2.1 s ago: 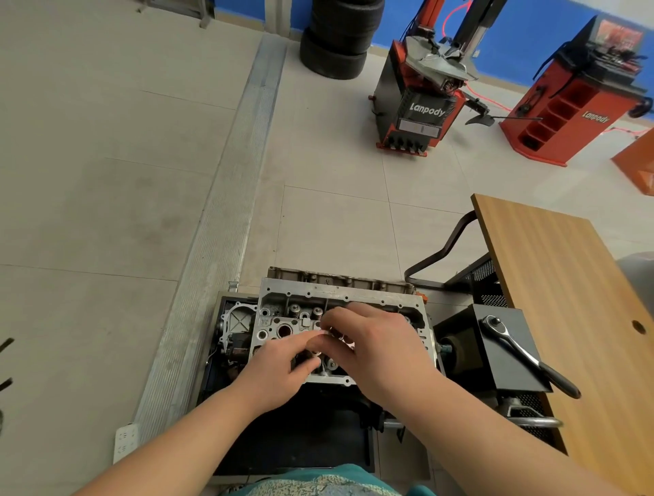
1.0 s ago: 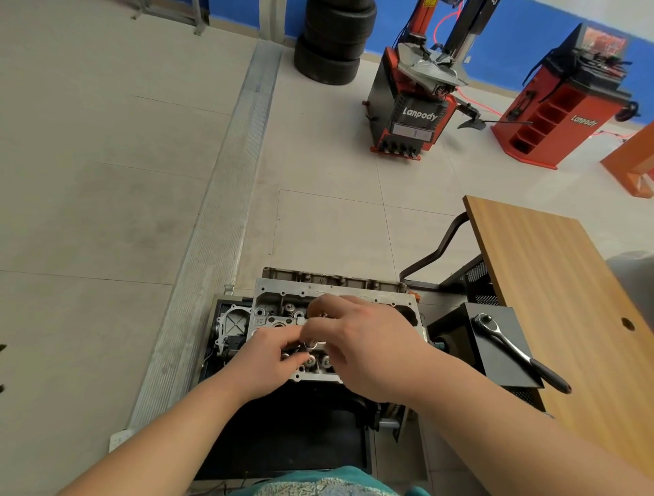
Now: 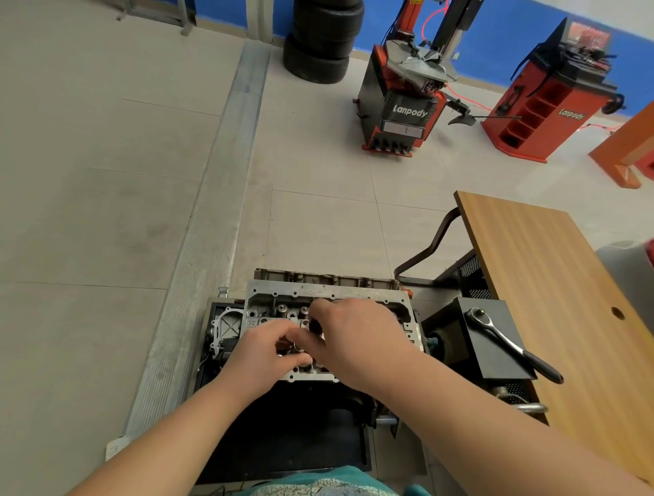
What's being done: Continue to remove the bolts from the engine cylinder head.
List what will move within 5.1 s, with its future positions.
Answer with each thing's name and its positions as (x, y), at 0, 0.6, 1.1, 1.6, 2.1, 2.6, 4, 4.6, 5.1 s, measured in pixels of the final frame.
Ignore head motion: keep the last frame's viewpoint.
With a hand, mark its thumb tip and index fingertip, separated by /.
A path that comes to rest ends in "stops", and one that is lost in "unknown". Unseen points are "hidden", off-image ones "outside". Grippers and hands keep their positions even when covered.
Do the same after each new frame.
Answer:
ratchet wrench with black and red handle: (514, 347) (514, 347) (514, 347) (514, 347) (514, 347) (514, 347) (532, 347) (509, 343) (519, 363)
long chrome socket bit: (299, 346) (305, 339) (311, 341) (325, 313) (356, 322) (364, 336) (355, 327) (355, 331) (351, 332)
left hand: (305, 357)/(311, 345) (297, 360)/(299, 343) (293, 356)/(294, 349) (303, 356)/(293, 348) (301, 348)/(303, 342) (325, 354)/(328, 337) (371, 342)/(367, 346) (373, 344)/(379, 342) (363, 346)/(374, 345)
right hand: (290, 330)/(313, 323) (323, 335)/(301, 325) (314, 341)/(300, 328) (330, 311)/(321, 297) (358, 322)/(359, 308) (368, 335)/(366, 318) (489, 337)/(487, 328) (493, 346)/(487, 333) (462, 348)/(455, 343)

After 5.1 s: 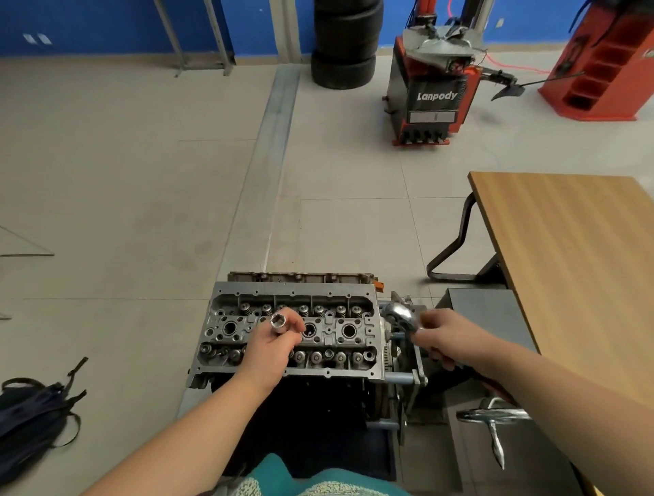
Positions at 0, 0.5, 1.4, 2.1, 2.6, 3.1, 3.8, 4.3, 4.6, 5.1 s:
ratchet wrench with black and red handle: (450, 353) (262, 361) (204, 378) (252, 307) (263, 361) (279, 353) (297, 276) (298, 267) (351, 341) (367, 308)
long chrome socket bit: (279, 324) (287, 325) (294, 335) (289, 335) (292, 334) (281, 326) (263, 336) (270, 328) (268, 327) (262, 322)
left hand: (294, 337)/(302, 336) (297, 333)/(305, 339) (295, 338)/(301, 345) (291, 346)/(291, 352) (291, 343)/(293, 349) (294, 327)/(291, 341) (279, 332)/(282, 335) (282, 326)/(279, 315) (282, 324)/(284, 310) (277, 321)/(272, 321)
right hand: (410, 340)/(406, 335) (267, 307)/(282, 341) (260, 312)/(247, 351) (243, 306)/(288, 331) (273, 310)/(274, 340) (265, 292)/(285, 324) (238, 331)/(244, 304) (289, 297)/(250, 307) (268, 307)/(259, 313) (284, 261)/(266, 256)

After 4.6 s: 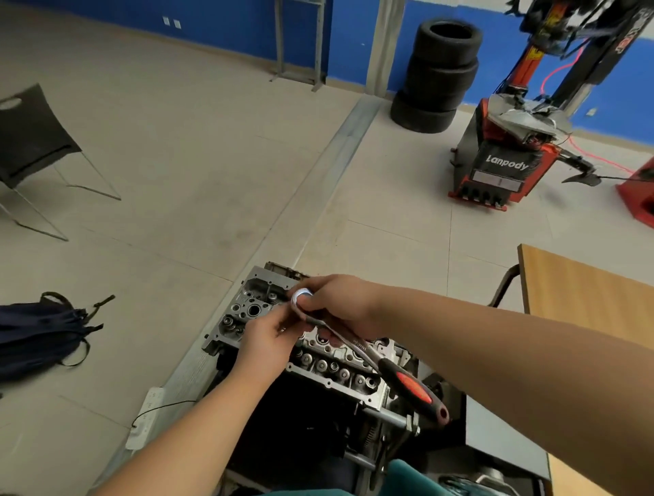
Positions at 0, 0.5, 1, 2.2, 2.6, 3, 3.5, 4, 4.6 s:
ratchet wrench with black and red handle: (368, 356) (391, 327) (516, 414) (505, 410) (508, 422) stops
left hand: (305, 321)/(313, 309) (303, 317)/(298, 315) (306, 321)/(303, 318) (297, 323)/(298, 316) (290, 334)/(304, 335) (295, 338)/(306, 330) (289, 339)/(306, 337) (286, 332)/(288, 338) (298, 335)/(300, 327)
right hand: (301, 300)/(292, 303) (333, 264)/(318, 255) (501, 401)/(474, 369) (491, 396)/(499, 380) (290, 326)/(314, 331) (301, 326)/(294, 307) (284, 318)/(299, 316) (278, 320)/(276, 297) (299, 318)/(292, 309)

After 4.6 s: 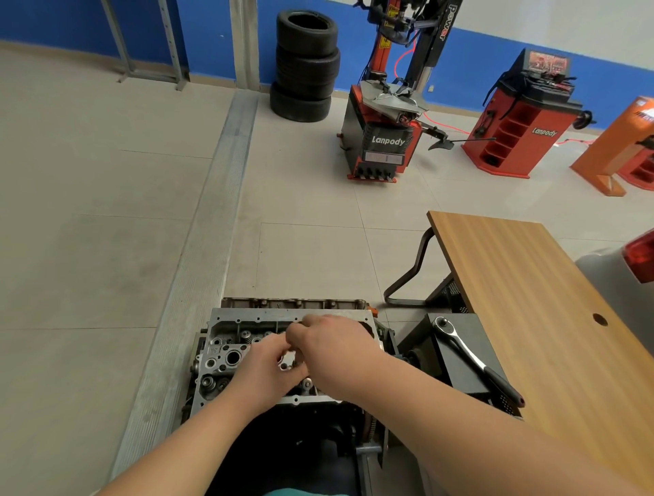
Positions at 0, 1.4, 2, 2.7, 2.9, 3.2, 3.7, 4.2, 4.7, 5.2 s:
long chrome socket bit: (293, 359) (297, 351) (307, 361) (304, 360) (300, 348) (304, 347) (297, 357) (300, 355) (299, 349) (307, 359)
left hand: (303, 367)/(303, 359) (307, 372)/(306, 361) (301, 364)/(307, 364) (302, 370)/(304, 374) (310, 374)/(303, 363) (308, 375)/(307, 364) (307, 371)/(307, 365) (300, 373)/(307, 375) (311, 378)/(304, 363) (305, 368)/(305, 359)
right hand: (307, 352)/(297, 345) (287, 350)/(304, 336) (300, 364)/(287, 340) (314, 359)/(295, 360) (296, 350)/(306, 342) (289, 358)/(299, 339) (311, 353)/(297, 348) (307, 362)/(289, 365) (289, 353)/(299, 345) (316, 354)/(294, 360)

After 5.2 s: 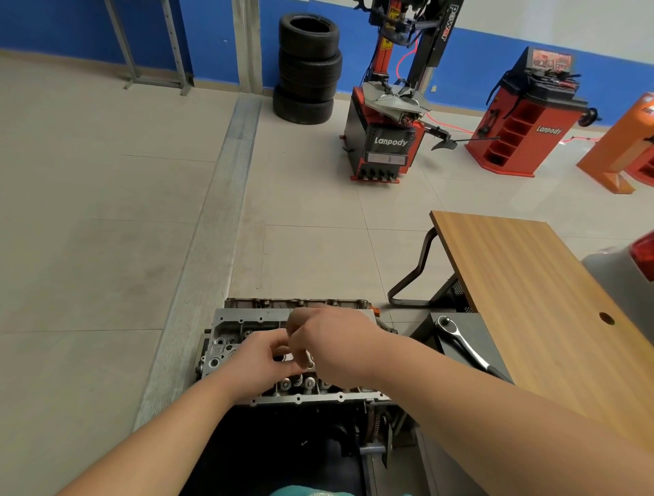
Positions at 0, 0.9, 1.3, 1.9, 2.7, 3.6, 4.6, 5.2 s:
ratchet wrench with black and red handle: (480, 361) (480, 361) (480, 361) (480, 361) (480, 361) (480, 361) (470, 360) (467, 365)
long chrome socket bit: (308, 357) (305, 346) (313, 336) (354, 339) (359, 348) (357, 340) (345, 356) (346, 354)
left hand: (306, 366)/(306, 358) (309, 363)/(308, 363) (293, 385)/(291, 363) (304, 380)/(300, 375) (300, 380)/(310, 371) (354, 360)/(362, 354) stops
right hand: (316, 352)/(295, 359) (295, 354)/(285, 342) (307, 319)/(304, 311) (353, 319)/(349, 310) (355, 336)/(354, 328) (345, 347)/(350, 332) (460, 363)/(455, 341) (416, 313)/(415, 348)

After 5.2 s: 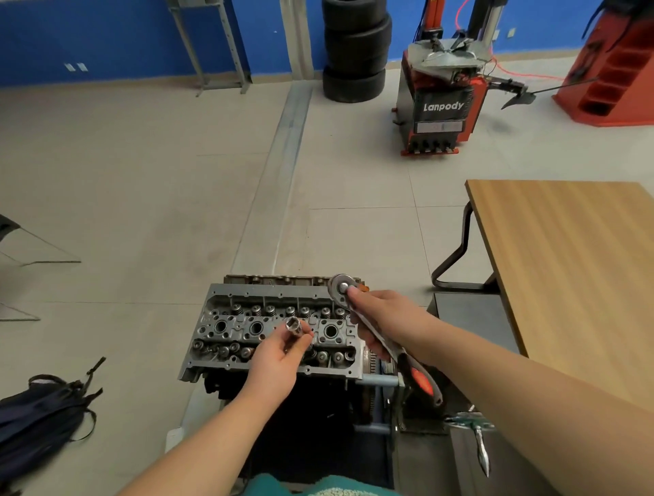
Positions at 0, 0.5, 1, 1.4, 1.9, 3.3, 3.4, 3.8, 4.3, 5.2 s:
ratchet wrench with black and red handle: (386, 343) (316, 363) (288, 374) (294, 356) (306, 322) (325, 272) (308, 262) (299, 268) (326, 271) (283, 265)
long chrome socket bit: (294, 327) (310, 325) (309, 329) (311, 330) (305, 328) (294, 335) (291, 330) (282, 332) (294, 325) hidden
left hand: (309, 335)/(312, 327) (315, 335)/(317, 335) (310, 331)/(324, 325) (315, 338)/(311, 336) (313, 336)/(311, 336) (315, 329)/(296, 299) (308, 337)/(292, 299) (305, 324)/(302, 317) (307, 323)/(307, 320) (306, 337)/(306, 330)
right hand: (346, 287)/(354, 324) (303, 301)/(321, 348) (291, 318)/(302, 363) (291, 307)/(307, 349) (285, 307)/(318, 339) (337, 286)/(325, 278) (322, 270)/(309, 263) (310, 268)/(312, 272) (332, 283)/(314, 295) (305, 283)/(289, 287)

